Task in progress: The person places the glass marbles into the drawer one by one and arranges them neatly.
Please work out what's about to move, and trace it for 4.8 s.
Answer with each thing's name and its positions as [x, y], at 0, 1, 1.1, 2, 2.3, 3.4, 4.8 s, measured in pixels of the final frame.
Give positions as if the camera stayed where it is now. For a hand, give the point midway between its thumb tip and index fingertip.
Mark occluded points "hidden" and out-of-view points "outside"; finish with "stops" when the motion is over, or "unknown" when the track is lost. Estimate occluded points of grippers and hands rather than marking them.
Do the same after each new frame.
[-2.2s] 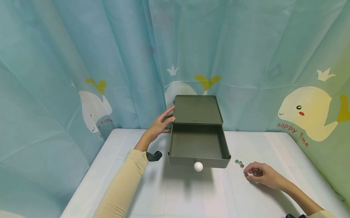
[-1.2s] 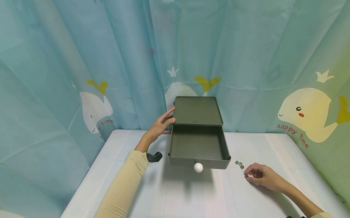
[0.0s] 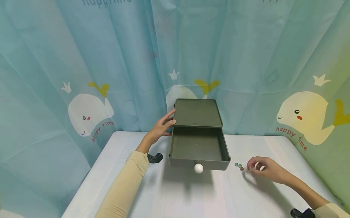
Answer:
red glass marble: [249, 168] [254, 141] [256, 139] [260, 127] [259, 127] [239, 118] [198, 117]
right hand: [250, 171] [256, 145] [256, 142] [261, 131] [261, 131] [241, 121] [199, 120]

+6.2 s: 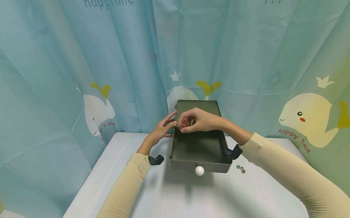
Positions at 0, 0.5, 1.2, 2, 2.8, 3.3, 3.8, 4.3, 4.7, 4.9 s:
red glass marble: [180, 128] [180, 129] [174, 158] stops
right hand: [181, 131] [180, 132] [178, 130] [198, 130] [231, 135] [239, 147] [242, 159] [244, 168] [244, 171] [244, 172]

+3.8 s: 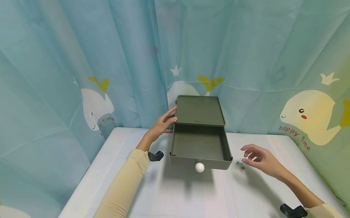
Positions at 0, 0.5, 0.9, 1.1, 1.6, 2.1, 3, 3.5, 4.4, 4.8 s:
amber glass marble: [243, 168] [243, 168] [243, 168] [243, 168] [243, 167] [243, 167] [244, 168] [247, 162] [251, 146] [253, 136]
right hand: [243, 156] [244, 165] [244, 168] [244, 169] [244, 169] [244, 169] [245, 170] [247, 163] [251, 148] [253, 139]

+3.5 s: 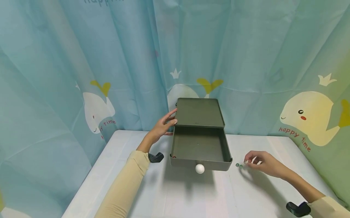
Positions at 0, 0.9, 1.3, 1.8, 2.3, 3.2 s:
amber glass marble: [246, 162] [250, 146] [251, 136] [250, 133] [242, 128] [210, 124]
right hand: [247, 165] [250, 149] [252, 140] [251, 136] [244, 132] [212, 127]

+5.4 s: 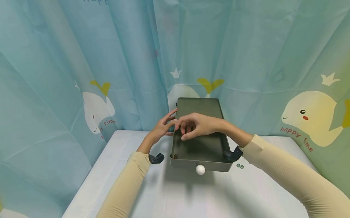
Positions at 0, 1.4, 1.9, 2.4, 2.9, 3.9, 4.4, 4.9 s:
right hand: [180, 136] [215, 126] [231, 128] [238, 140] [239, 152] [240, 165] [242, 168] [243, 168]

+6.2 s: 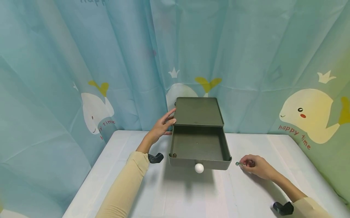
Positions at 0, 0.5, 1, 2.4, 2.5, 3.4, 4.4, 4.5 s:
green glass marble: [241, 165] [243, 162] [243, 154] [244, 131] [243, 131] [215, 126] [180, 132] [179, 132]
right hand: [242, 166] [244, 164] [243, 157] [246, 135] [244, 134] [216, 129] [180, 134] [180, 134]

